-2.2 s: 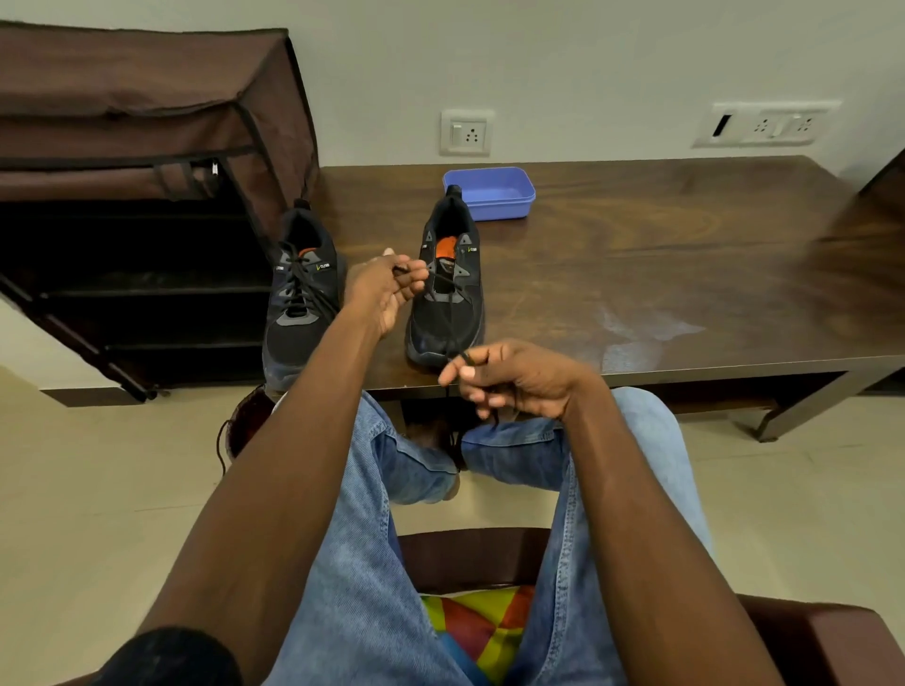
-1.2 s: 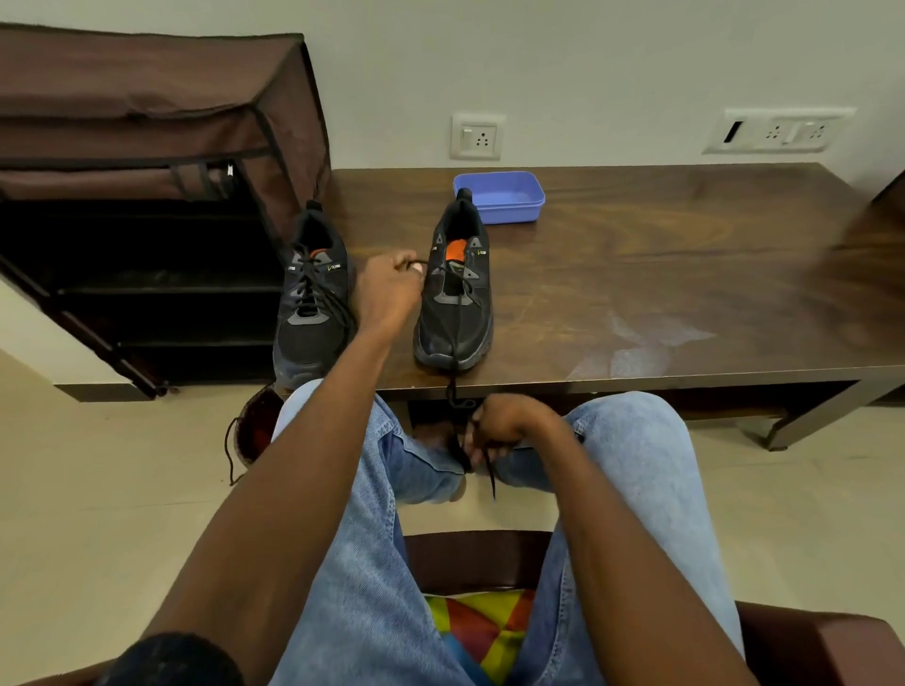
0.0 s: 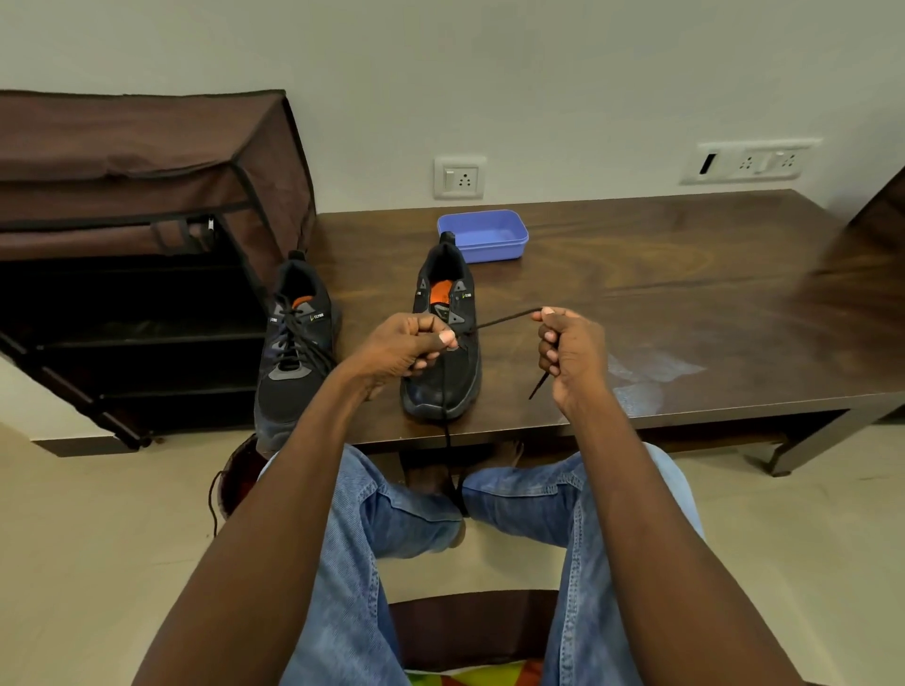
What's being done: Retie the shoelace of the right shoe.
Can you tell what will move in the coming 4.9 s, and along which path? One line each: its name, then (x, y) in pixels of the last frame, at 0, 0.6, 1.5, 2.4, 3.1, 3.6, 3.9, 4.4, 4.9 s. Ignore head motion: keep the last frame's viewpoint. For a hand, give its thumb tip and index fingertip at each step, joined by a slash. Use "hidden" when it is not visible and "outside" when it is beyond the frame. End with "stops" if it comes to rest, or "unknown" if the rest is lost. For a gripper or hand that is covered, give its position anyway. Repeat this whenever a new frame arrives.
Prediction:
black shoelace: (455, 337) (468, 371) (451, 398) (456, 398) (442, 347) (445, 351) (443, 352) (428, 345) (427, 343)
left hand: (453, 338)/(454, 348) (467, 347)/(471, 364) (452, 368)/(443, 374) (450, 366)/(441, 373) (413, 334)/(415, 337) (437, 346)/(443, 366) (444, 369)/(453, 390) (413, 337)/(415, 340) (414, 336)/(417, 337)
right hand: (545, 318)/(532, 318) (512, 378)/(505, 384) (471, 373)/(475, 387) (463, 379)/(472, 385) (495, 386)/(493, 395) (489, 372)/(485, 381) (466, 377)/(446, 342) (456, 345)/(462, 305) (453, 330)/(458, 295)

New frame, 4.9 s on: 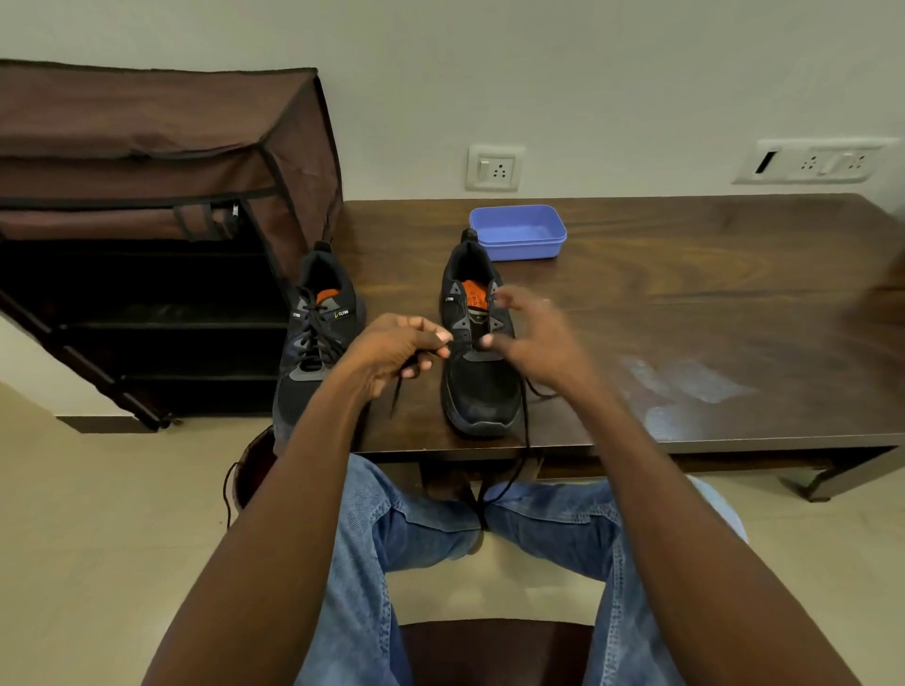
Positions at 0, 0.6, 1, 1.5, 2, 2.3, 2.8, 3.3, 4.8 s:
black shoelace: (458, 349) (467, 344) (474, 336) (468, 346) (467, 344) (469, 345) (468, 344) (469, 340) (465, 383)
left hand: (444, 342)/(447, 342) (461, 338)/(452, 342) (475, 329)/(471, 340) (443, 338)/(448, 341) (446, 348)/(451, 348) (446, 349)/(451, 349) (446, 349)/(452, 350) (454, 339)/(458, 344) (480, 413)/(452, 430)
right hand: (487, 338)/(494, 299) (481, 340)/(479, 319) (475, 340)/(468, 335) (489, 340)/(483, 345) (477, 347)/(466, 354) (479, 356)/(469, 354) (469, 348)/(471, 353) (478, 325)/(490, 316) (478, 321)/(505, 335)

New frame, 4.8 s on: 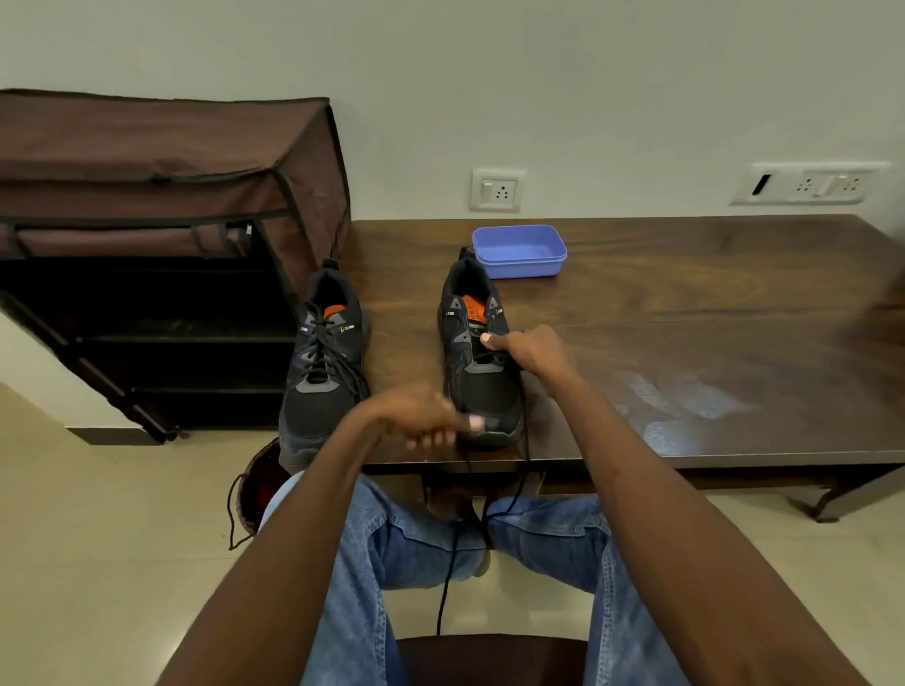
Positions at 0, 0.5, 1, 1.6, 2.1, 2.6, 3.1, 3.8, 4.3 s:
black shoelace: (467, 396) (459, 397) (455, 386) (498, 390) (487, 348) (496, 351) (493, 354) (483, 364) (461, 355)
left hand: (481, 426)/(454, 442) (467, 410)/(454, 414) (468, 388)/(437, 392) (497, 409)/(503, 394) (468, 346)/(472, 360) (417, 335)/(422, 336) (422, 348)/(419, 350) (439, 360)/(447, 355) (446, 348)/(448, 344)
right hand: (480, 336)/(506, 350) (483, 335)/(509, 348) (487, 354)/(518, 369) (501, 371)/(491, 361) (515, 348)/(501, 326) (576, 363)/(570, 363) (593, 365)/(587, 379) (533, 363)/(531, 382) (464, 360)/(459, 352)

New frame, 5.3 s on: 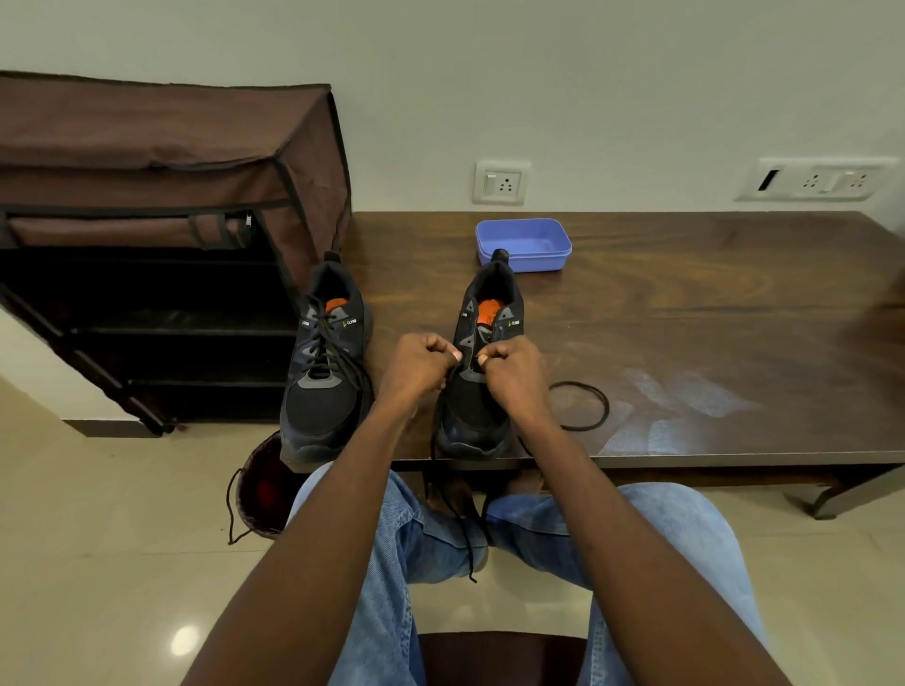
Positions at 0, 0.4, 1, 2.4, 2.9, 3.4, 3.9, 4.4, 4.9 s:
black shoelace: (471, 361) (469, 360) (473, 354) (465, 350) (434, 347) (438, 340) (458, 354) (454, 383) (518, 349)
left hand: (456, 354)/(459, 358) (455, 355)/(460, 360) (463, 352)/(468, 353) (461, 347)/(465, 342) (367, 311)/(363, 286) (387, 328)/(399, 330) (447, 346)/(437, 361) (458, 352)/(444, 360) (470, 324)/(460, 309)
right hand: (487, 359)/(470, 365) (475, 359)/(465, 364) (483, 350)/(468, 350) (492, 333)/(484, 330) (494, 333)/(484, 328) (489, 340)/(484, 325) (493, 341)/(489, 317) (456, 386)/(460, 390) (522, 333)/(522, 332)

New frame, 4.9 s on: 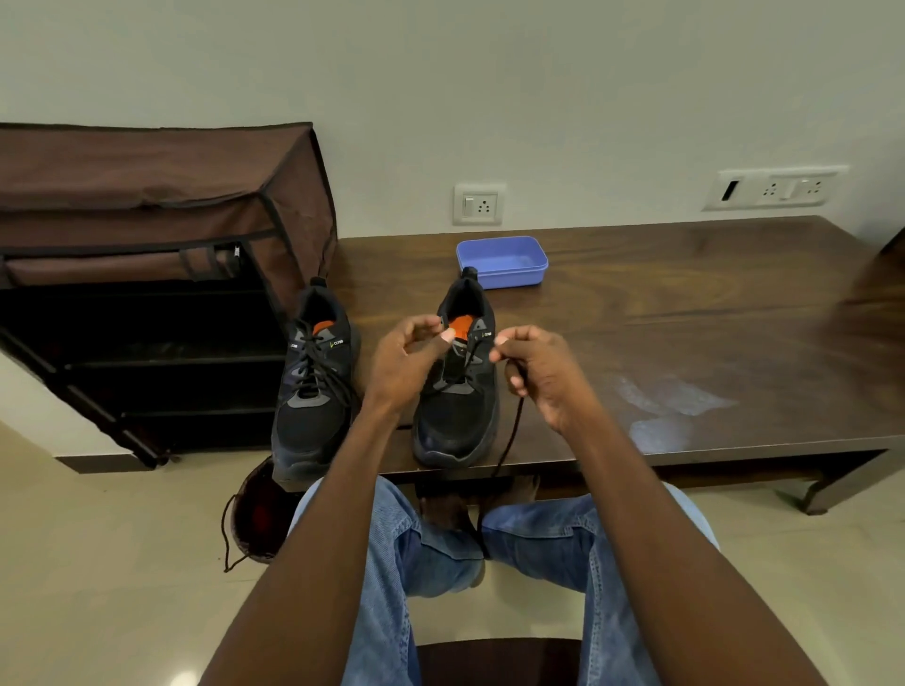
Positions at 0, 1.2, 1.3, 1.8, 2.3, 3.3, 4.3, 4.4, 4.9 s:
black sneaker with orange tongue: (458, 375) (456, 375) (457, 375) (459, 375) (461, 375) (460, 374) (476, 379) (477, 378) (474, 368)
black shoelace: (495, 358) (471, 365) (473, 363) (469, 366) (472, 364) (471, 371) (522, 387) (493, 373) (534, 355)
left hand: (448, 338)/(439, 324) (461, 370)/(472, 345) (466, 370)/(472, 351) (465, 364)/(472, 359) (447, 358)/(454, 353) (469, 372)/(456, 350) (497, 397)/(467, 339) (496, 399)/(468, 337) (489, 396)/(461, 318)
right hand: (498, 343)/(498, 342) (483, 365)/(471, 363) (478, 359)/(482, 357) (480, 363)/(473, 363) (491, 357)/(491, 364) (478, 375)/(484, 372) (558, 334)/(563, 320) (499, 361)/(498, 355) (615, 311)/(632, 301)

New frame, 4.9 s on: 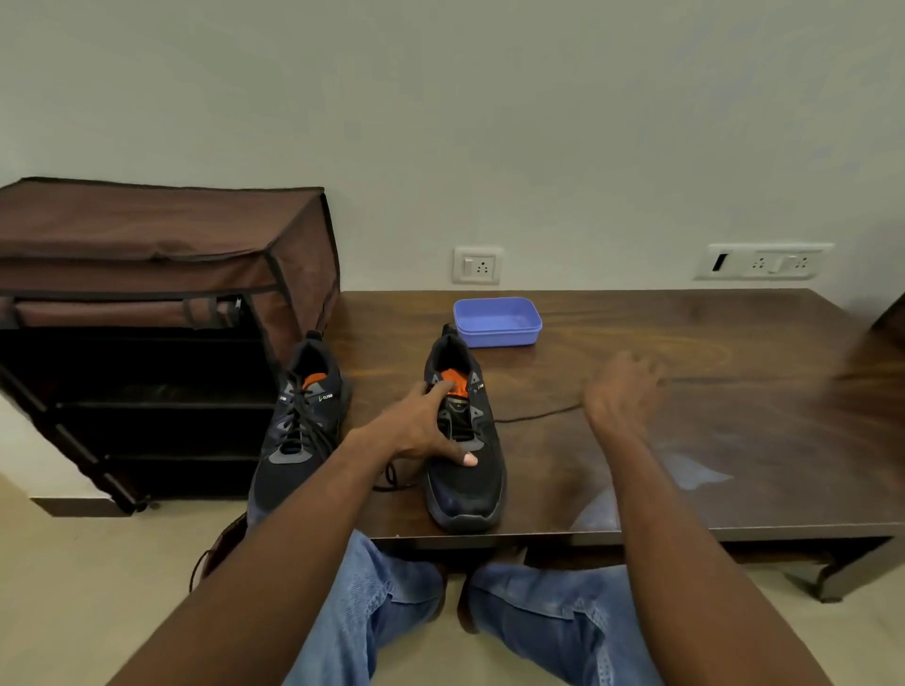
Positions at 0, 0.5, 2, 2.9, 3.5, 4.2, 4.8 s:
black shoelace: (523, 419) (525, 404) (464, 414) (474, 402) (466, 407) (477, 397) (487, 413)
left hand: (474, 462)/(451, 378) (468, 462)/(450, 378) (415, 418)/(433, 390) (461, 407)/(461, 406) (368, 387)/(354, 370) (471, 390)/(478, 393) (468, 409)/(469, 403)
right hand: (604, 379)/(621, 370) (558, 393)/(571, 398) (455, 378)/(454, 377) (479, 384)/(486, 389) (520, 394)/(502, 397) (485, 393)/(488, 387) (494, 413)/(503, 408)

